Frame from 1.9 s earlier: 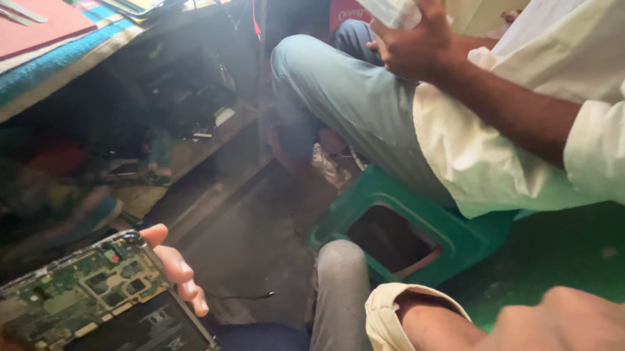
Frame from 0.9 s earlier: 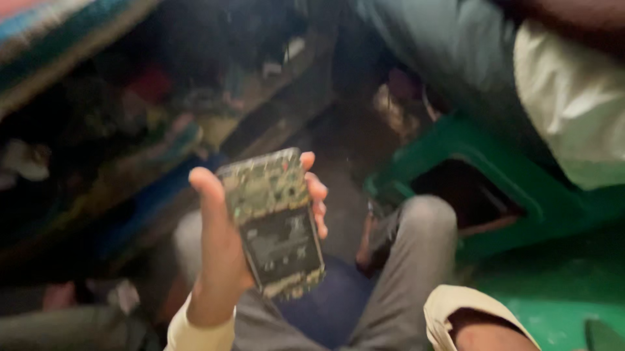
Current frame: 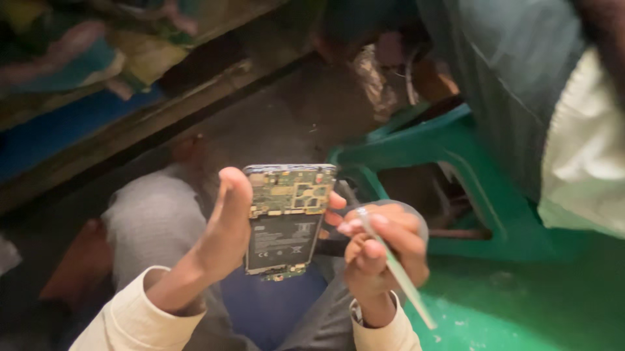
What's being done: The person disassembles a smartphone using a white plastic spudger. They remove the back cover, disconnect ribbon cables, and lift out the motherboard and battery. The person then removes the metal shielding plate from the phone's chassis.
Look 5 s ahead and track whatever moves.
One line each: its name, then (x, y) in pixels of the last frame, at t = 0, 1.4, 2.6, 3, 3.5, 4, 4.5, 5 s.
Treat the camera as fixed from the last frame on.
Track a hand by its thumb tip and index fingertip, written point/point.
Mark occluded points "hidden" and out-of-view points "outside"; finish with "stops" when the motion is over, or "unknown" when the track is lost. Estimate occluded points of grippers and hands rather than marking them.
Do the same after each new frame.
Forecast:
opened smartphone with exposed battery: (285, 218) (273, 230) (274, 231) (279, 229) (282, 222) (270, 220) (279, 220) (279, 220)
white-handled blade pry tool: (395, 268) (388, 251) (399, 225) (402, 223) (403, 216) (394, 215) stops
small green charging-port board: (283, 275) (258, 286) (259, 293) (262, 295) (270, 290) (260, 287) (266, 278) (269, 282)
left hand: (221, 172)/(321, 184) (282, 215)/(314, 208) (282, 214)/(316, 202) (247, 171)/(321, 191) (247, 158)/(318, 192) (230, 158)/(309, 181) (228, 173)/(313, 197) (224, 173)/(316, 185)
right hand: (383, 251)/(387, 222) (362, 248)/(365, 219) (376, 220)/(373, 204) (379, 220)/(377, 200) (379, 210)/(376, 193) (369, 212)/(365, 195) stops

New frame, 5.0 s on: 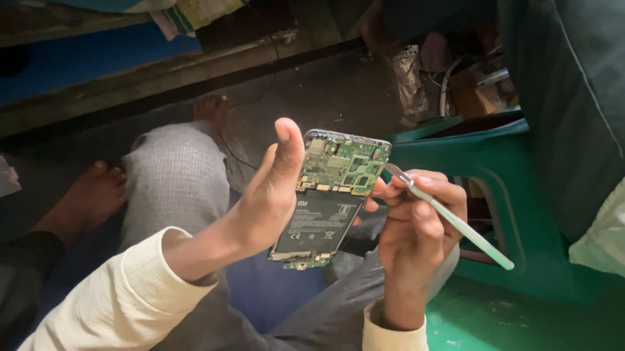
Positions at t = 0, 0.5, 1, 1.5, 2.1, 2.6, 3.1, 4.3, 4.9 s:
opened smartphone with exposed battery: (327, 197) (326, 192) (326, 188) (327, 189) (326, 194) (342, 201) (343, 186) (383, 189) (382, 184)
white-handled blade pry tool: (450, 216) (446, 212) (445, 210) (449, 203) (404, 206) (404, 219) (388, 222) (428, 218) (431, 205)
small green charging-port board: (306, 263) (306, 259) (307, 256) (307, 257) (303, 260) (306, 264) (316, 233) (352, 243) (354, 237)
left hand: (285, 128)/(370, 168) (275, 123)/(365, 164) (274, 119)/(366, 158) (281, 124)/(365, 156) (292, 129)/(364, 167) (334, 148)/(329, 172) (330, 169)/(338, 135) (364, 191)/(376, 165) (365, 184)/(378, 175)
right hand: (423, 207)/(419, 189) (418, 203)/(414, 184) (418, 201)/(410, 182) (439, 186)/(420, 164) (386, 186)/(371, 162) (387, 195)/(385, 187) (359, 188)/(367, 186) (416, 185)/(415, 173) (418, 171)/(412, 165)

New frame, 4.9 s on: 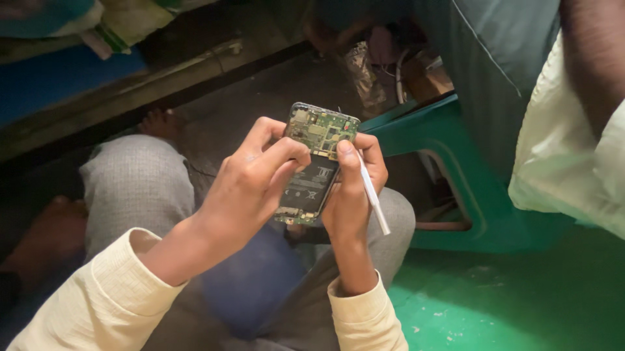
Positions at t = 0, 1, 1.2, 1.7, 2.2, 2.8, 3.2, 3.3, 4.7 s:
opened smartphone with exposed battery: (314, 164) (313, 160) (316, 160) (314, 161) (314, 160) (314, 160) (314, 159) (314, 159) (303, 138)
white-handled blade pry tool: (366, 177) (362, 175) (363, 179) (363, 181) (363, 180) (364, 178) (363, 177) (363, 177) (346, 178)
left hand: (296, 166)/(303, 154) (280, 174)/(299, 155) (283, 181)/(310, 149) (279, 180)/(309, 157) (275, 181)/(308, 149) (279, 182)/(317, 148) (289, 198)/(321, 150) (290, 195)/(319, 150) (279, 160)/(299, 143)
right hand: (348, 147)/(344, 143) (344, 145)/(342, 140) (345, 146)/(343, 143) (344, 146)/(340, 146) (343, 147)/(341, 145) (344, 145)/(341, 143) (345, 145)/(341, 140) (343, 146)/(339, 139) (322, 150)/(324, 151)

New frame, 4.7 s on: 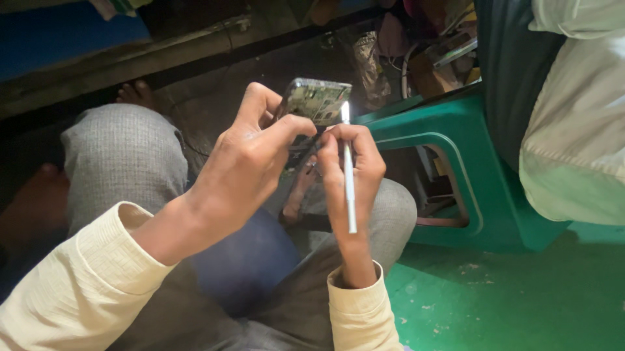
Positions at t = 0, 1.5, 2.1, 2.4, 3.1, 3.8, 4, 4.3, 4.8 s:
opened smartphone with exposed battery: (308, 122) (262, 78) (274, 81) (315, 81) (306, 72) (303, 68) (308, 75) (312, 83) (302, 78)
white-handled blade pry tool: (349, 168) (325, 174) (345, 168) (350, 162) (329, 169) (338, 162) (331, 165) (335, 161) (324, 167)
small green charging-port board: hidden (279, 155) (289, 159) (292, 152) (300, 136) (300, 137) (302, 143) (301, 148) (296, 143)
left hand: (282, 143)/(305, 126) (239, 65)/(224, 29) (265, 82)/(283, 48) (307, 166)/(290, 56) (294, 144)/(273, 49) (285, 143)/(265, 54) (290, 143)/(272, 50) (292, 147)/(279, 57) (289, 141)/(275, 55)
right hand: (326, 137)/(327, 137) (290, 159)/(301, 141) (306, 158)/(326, 134) (314, 145)/(326, 114) (310, 139)/(315, 125) (317, 142)/(319, 123) (312, 139)/(314, 124) (321, 139)/(323, 121) (310, 149)/(306, 128)

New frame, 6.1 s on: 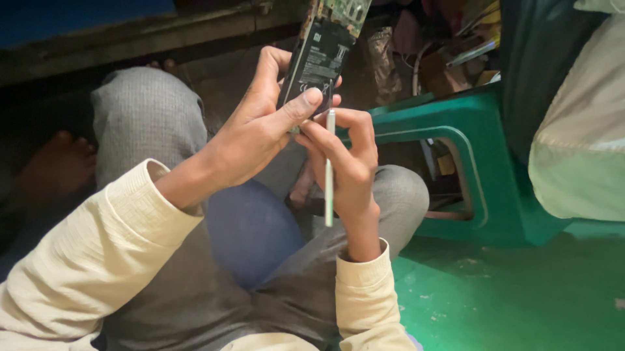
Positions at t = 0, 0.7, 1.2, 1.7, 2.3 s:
opened smartphone with exposed battery: (322, 57) (287, 35) (265, 31) (312, 83) (298, 44)
white-handled blade pry tool: (329, 158) outside hidden hidden hidden
left hand: (313, 93)/(306, 70) (289, 47)/(296, 24) (255, 28)/(273, 19) (283, 77)/(299, 52) (283, 40)/(293, 46)
right hand: (308, 137)/(314, 122) outside unknown

